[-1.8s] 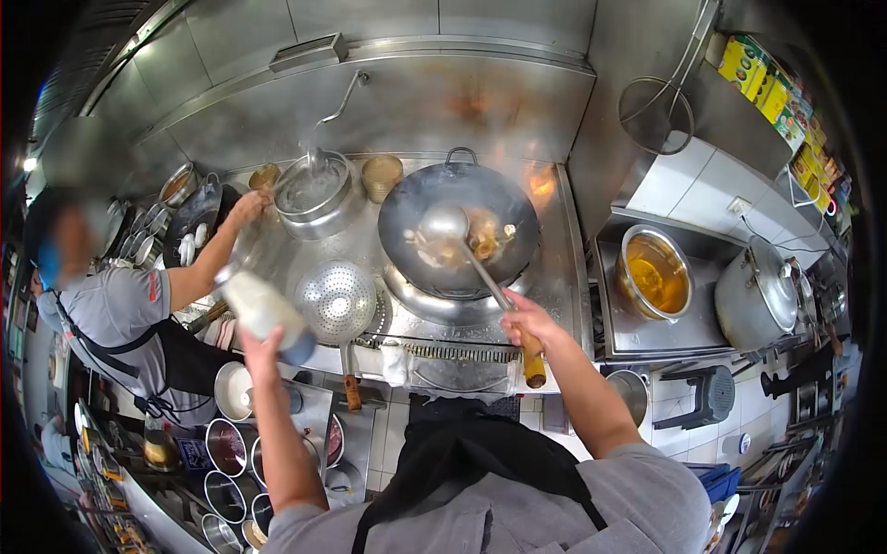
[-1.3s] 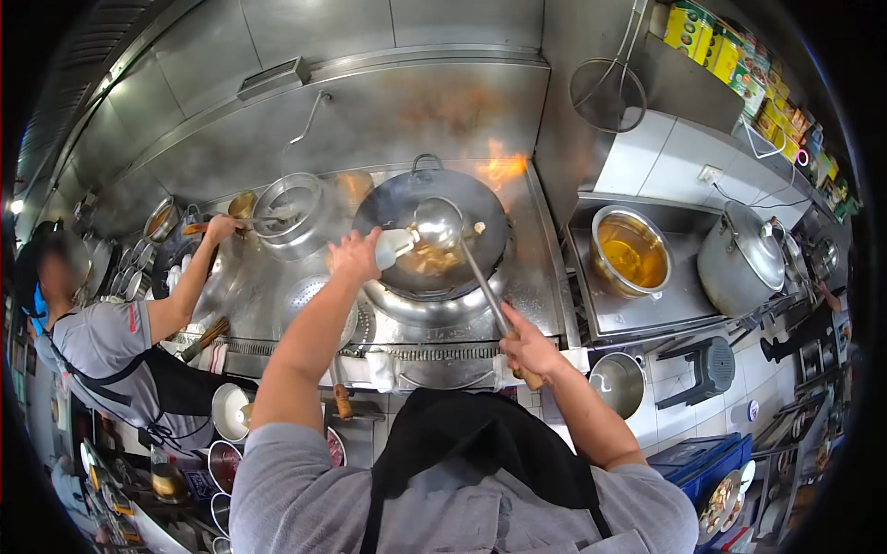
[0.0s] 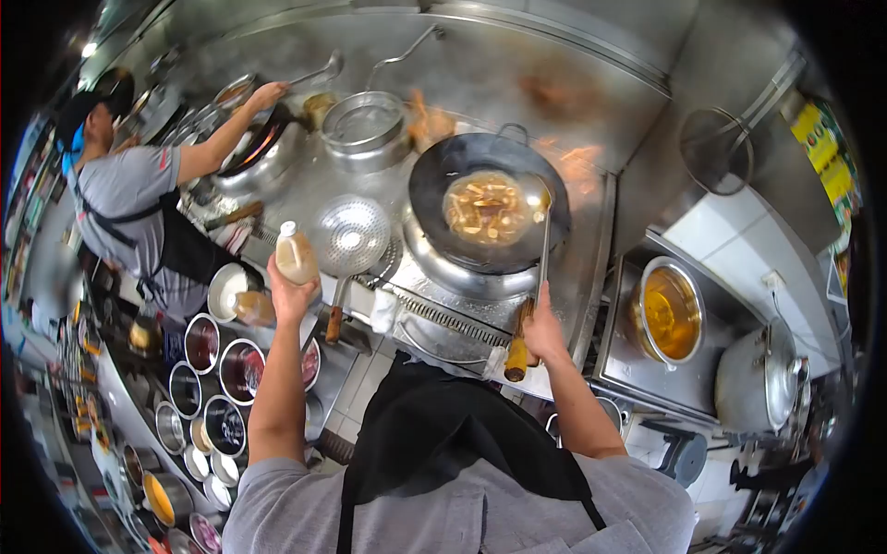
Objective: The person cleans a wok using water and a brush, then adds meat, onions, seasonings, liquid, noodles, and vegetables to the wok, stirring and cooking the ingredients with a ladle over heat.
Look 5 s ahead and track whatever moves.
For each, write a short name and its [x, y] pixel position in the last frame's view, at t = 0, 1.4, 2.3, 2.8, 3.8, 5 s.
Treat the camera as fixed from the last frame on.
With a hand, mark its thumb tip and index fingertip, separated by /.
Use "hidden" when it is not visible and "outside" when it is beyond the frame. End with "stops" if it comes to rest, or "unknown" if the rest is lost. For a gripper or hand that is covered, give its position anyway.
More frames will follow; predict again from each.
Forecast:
long steel ladle with wooden handle: [545, 252] [507, 235] [517, 252] [502, 239] [484, 215] [529, 270]
squeeze bottle of pale amber liquid: [295, 259] [281, 323] stops
squeeze bottle of dark sauce: [254, 307] [225, 190] [405, 197] [263, 265] [249, 311] [249, 311]
left hand: [316, 281]/[276, 254] [220, 160]/[220, 155] [431, 163]/[424, 157] [263, 235]/[262, 231] [377, 363]/[376, 354] outside
right hand: [530, 321]/[547, 286] [494, 301]/[513, 267] [510, 326]/[528, 292] [506, 295]/[517, 264] [518, 286]/[508, 245] [404, 471]/[391, 467]

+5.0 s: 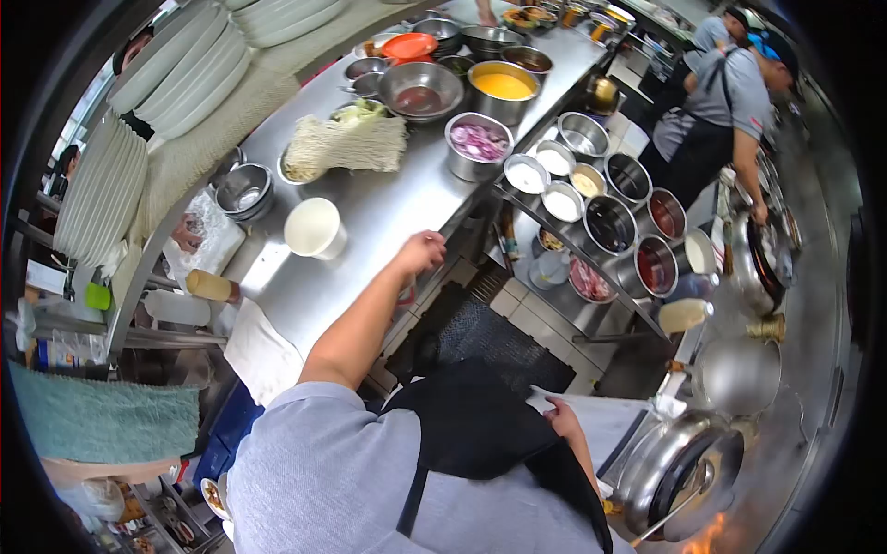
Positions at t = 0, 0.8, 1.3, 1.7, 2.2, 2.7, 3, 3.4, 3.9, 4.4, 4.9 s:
long steel ladle with wooden handle: [668, 517] [668, 517] [668, 517] [675, 515] outside [686, 516] [700, 507] [705, 502] [678, 519] [689, 513] [691, 515]
block of dried white noodles: [346, 143] [339, 117] [455, 185] [708, 359] [738, 500] [724, 482] stops
left hand: [441, 247]/[442, 240] [315, 120]/[310, 115] [426, 183]/[426, 165] [717, 376]/[724, 360] [734, 508]/[749, 502] [752, 531]/[744, 543] [754, 523]/[754, 527] [743, 505]/[743, 514] [666, 400]/[664, 399] [605, 357]/[605, 362] [608, 339]/[606, 344]
right hand: [545, 413]/[545, 397] [530, 388]/[534, 376] [650, 483]/[663, 478] [629, 533]/[646, 537] outside [650, 517]/[663, 525] [674, 506]/[687, 513] [677, 503]/[694, 509] [648, 516]/[666, 523] [662, 514]/[675, 520] [668, 517]/[681, 523]

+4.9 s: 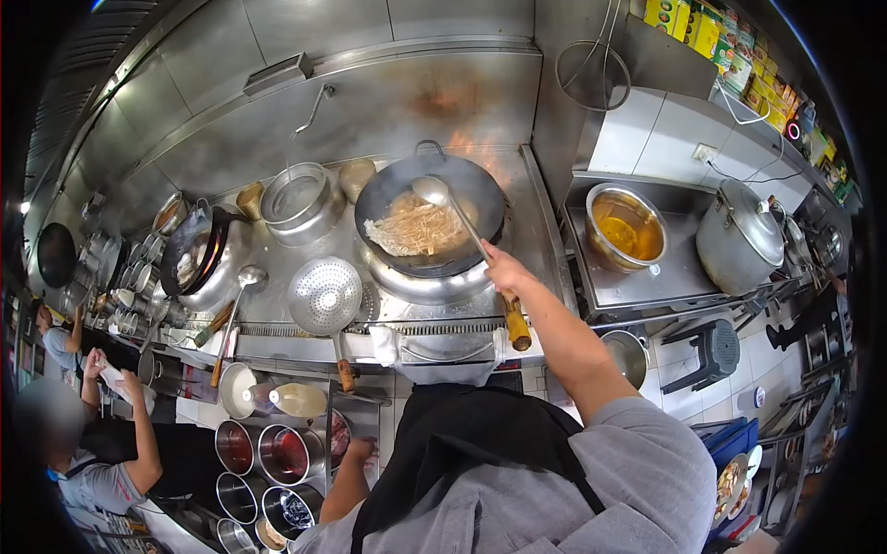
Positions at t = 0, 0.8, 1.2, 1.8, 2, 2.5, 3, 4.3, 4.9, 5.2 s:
long steel ladle with wooden handle: [468, 229] [474, 248] [458, 249] [472, 227] [469, 217] [472, 196] [472, 206] [457, 225] [470, 236] [484, 247]
left hand: [373, 449]/[377, 441] [366, 443]/[372, 442] [375, 432]/[375, 426] [376, 442]/[381, 433] [381, 452]/[383, 443] [386, 438]/[386, 429] [385, 464]/[391, 462] [375, 443]/[378, 435] [387, 419]/[386, 399] outside
right hand: [489, 274]/[485, 238] [496, 302]/[497, 266] [483, 308]/[481, 271] [502, 276]/[494, 244] [523, 263]/[504, 229] [541, 220]/[507, 201] [539, 240]/[508, 214] [494, 278]/[487, 242] [506, 295]/[500, 258] [525, 307]/[520, 272]

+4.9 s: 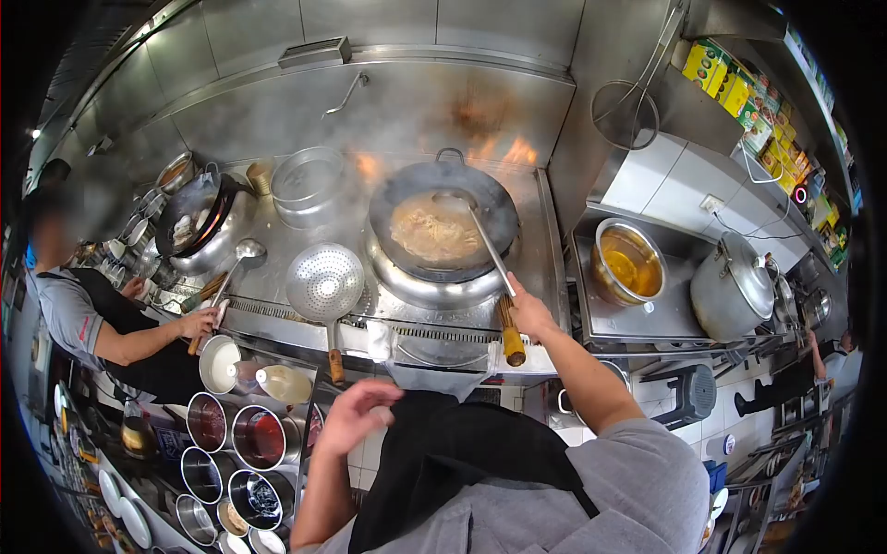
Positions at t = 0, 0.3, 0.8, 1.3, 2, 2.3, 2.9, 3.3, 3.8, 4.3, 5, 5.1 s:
long steel ladle with wooden handle: [489, 245] [499, 258] [512, 245] [479, 237] [460, 237] [466, 246] [505, 209] [506, 250] [505, 301] [491, 345] [498, 300] [508, 277]
left hand: [392, 413]/[393, 393] outside [608, 552]/[627, 515] [550, 547]/[561, 527] [344, 496]/[340, 496] [331, 455]/[329, 456] [417, 516]/[417, 513] [396, 551]/[399, 551] outside outside outside outside
right hand: [513, 308]/[512, 272] [530, 322]/[529, 288] [551, 312]/[545, 276] [504, 289]/[500, 257] [479, 298]/[477, 265] [479, 298]/[484, 266] [531, 274]/[523, 247] [489, 272]/[485, 251] [498, 345]/[506, 311] [482, 369]/[493, 336] [517, 317]/[499, 328] [516, 311]/[512, 296]

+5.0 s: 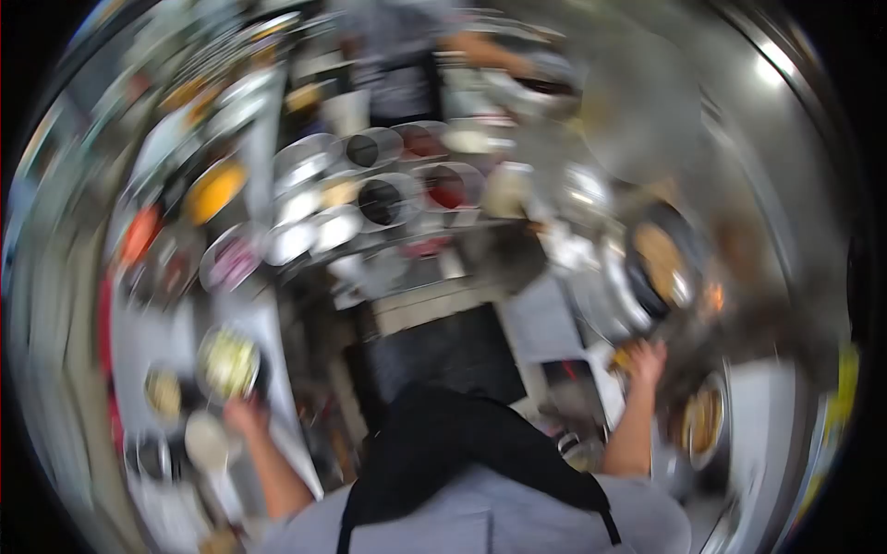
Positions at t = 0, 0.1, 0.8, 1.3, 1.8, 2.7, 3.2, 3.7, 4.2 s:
long steel ladle with wooden handle: [663, 321] [677, 320] [680, 288] [695, 309] [686, 293] [696, 305] [688, 312] [687, 280] [687, 322]
small steel bowl for chopped vegetables: [230, 364] [248, 363] [589, 207] [700, 204] [709, 224] [700, 229] [658, 199] [640, 188] [593, 199]
left hand: [239, 391]/[242, 388] [256, 389]/[262, 390] [579, 206]/[580, 203] [685, 209]/[687, 211] [692, 221]/[698, 221] [691, 225]/[695, 222] [650, 190]/[644, 186] [632, 175]/[626, 175] [583, 182]/[576, 183]
right hand: [657, 342]/[642, 335] [661, 338]/[664, 333] [664, 319]/[670, 314] [650, 342]/[674, 340] [645, 344]/[668, 332] [673, 368]/[690, 347] [669, 370]/[685, 351] [662, 314]/[678, 307] [657, 372]/[677, 355]

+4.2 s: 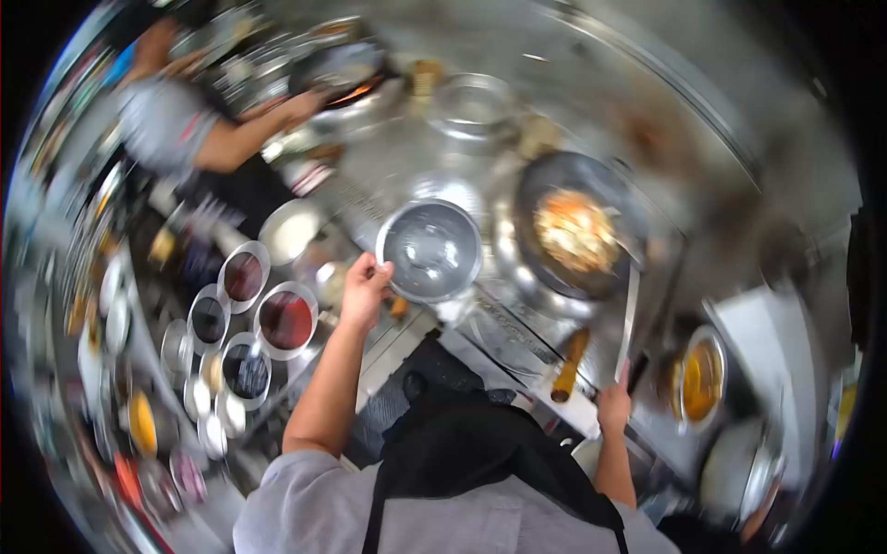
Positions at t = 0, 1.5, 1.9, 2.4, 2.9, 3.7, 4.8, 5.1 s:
long steel ladle with wooden handle: [631, 312] [527, 310] [635, 320] [623, 290] [612, 267] [607, 275] [617, 286] [587, 303]
small steel bowl for chopped vegetables: [428, 251] [203, 535] stops
small steel bowl for thick noodles: hidden outside [212, 450] [529, 199] [581, 148] [579, 146] [198, 465] [229, 533]
left hand: [390, 263]/[380, 272] outside [222, 481]/[211, 467] [515, 227]/[497, 191] [561, 167]/[574, 129] [554, 164]/[563, 122] [222, 481]/[220, 483] [243, 552]/outside
right hand: [610, 391]/[630, 361] [552, 338]/[548, 352] [599, 373]/[618, 352] [602, 357]/[615, 328] [586, 326]/[598, 307] [565, 339]/[595, 314] [606, 324]/[605, 309] [569, 326]/[572, 337]

